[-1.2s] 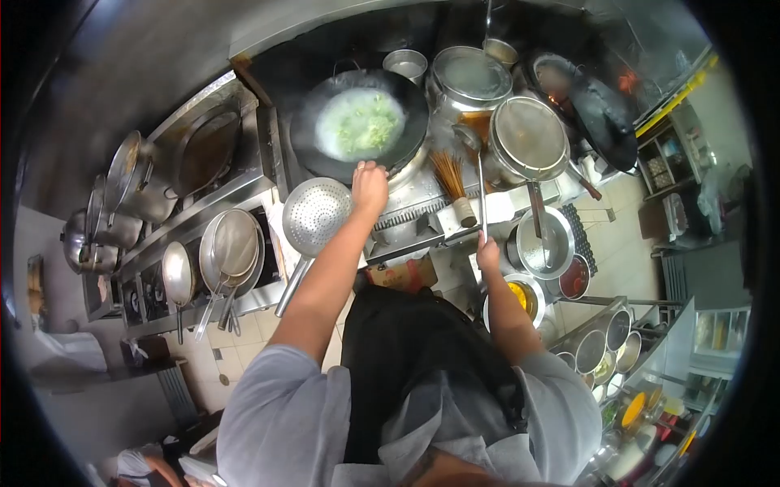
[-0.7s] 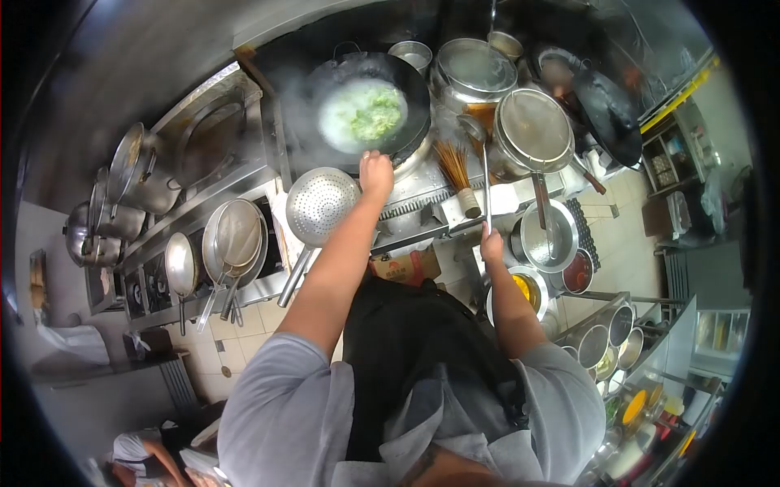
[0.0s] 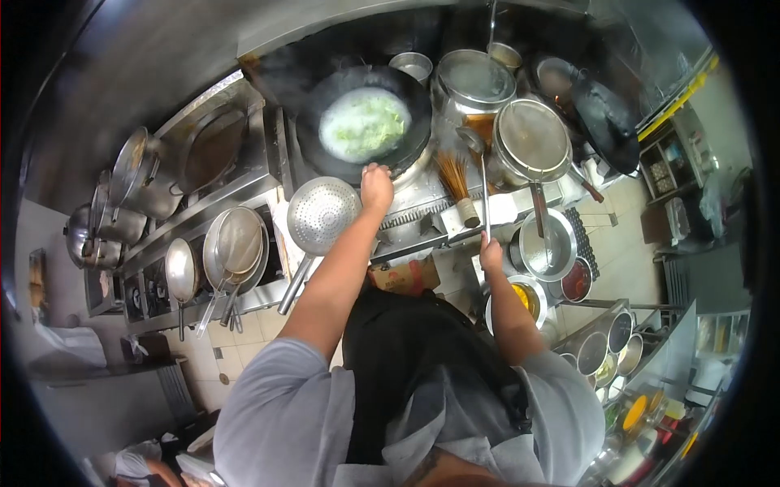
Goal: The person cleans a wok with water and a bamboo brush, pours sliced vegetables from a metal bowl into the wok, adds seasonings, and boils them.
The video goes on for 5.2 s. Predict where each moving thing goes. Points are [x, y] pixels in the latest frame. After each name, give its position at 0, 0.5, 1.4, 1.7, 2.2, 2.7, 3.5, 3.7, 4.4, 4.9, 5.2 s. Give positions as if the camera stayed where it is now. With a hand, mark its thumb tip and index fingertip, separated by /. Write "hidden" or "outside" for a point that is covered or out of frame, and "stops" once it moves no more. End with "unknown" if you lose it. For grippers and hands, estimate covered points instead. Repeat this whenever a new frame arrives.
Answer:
long steel ladle with wooden grip: [484, 179] [485, 180] [484, 181] [484, 179] [485, 180] [484, 180] [443, 150] [428, 154] [355, 175] [430, 127] [484, 151]
left hand: [386, 170]/[388, 168] [391, 168]/[393, 168] [391, 167]/[392, 167] [391, 167]/[391, 165] [392, 167]/[392, 166] [391, 168]/[391, 168] [384, 280]/[381, 279] [378, 282]/[375, 281] [360, 286]/[361, 285] [372, 270]/[377, 274] [386, 270]/[390, 274]
right hand: [483, 228]/[486, 241] [483, 229]/[485, 242] [483, 229]/[486, 242] [484, 226]/[487, 238] [483, 228]/[485, 243] [483, 229]/[485, 242] [459, 199]/[464, 218] [441, 193]/[449, 212] [393, 183]/[386, 201] [471, 160]/[459, 180] [487, 187]/[491, 203]

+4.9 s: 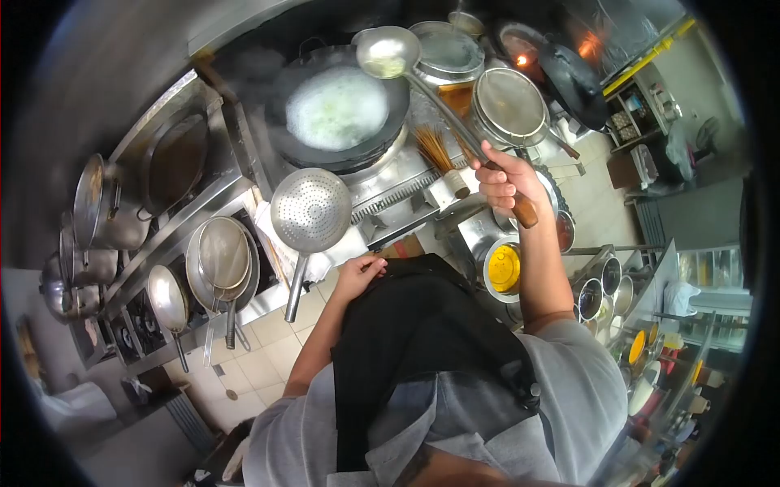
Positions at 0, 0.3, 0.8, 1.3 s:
long steel ladle with wooden grip: [444, 110] [483, 126] [471, 129] [466, 147]
left hand: [381, 258]/[385, 262] [396, 256]/[399, 259] [401, 258]/[401, 263] [381, 184]/[373, 173]
right hand: [488, 140]/[480, 162] [490, 161]/[495, 177] [476, 194]/[481, 195] [476, 202]/[483, 203]

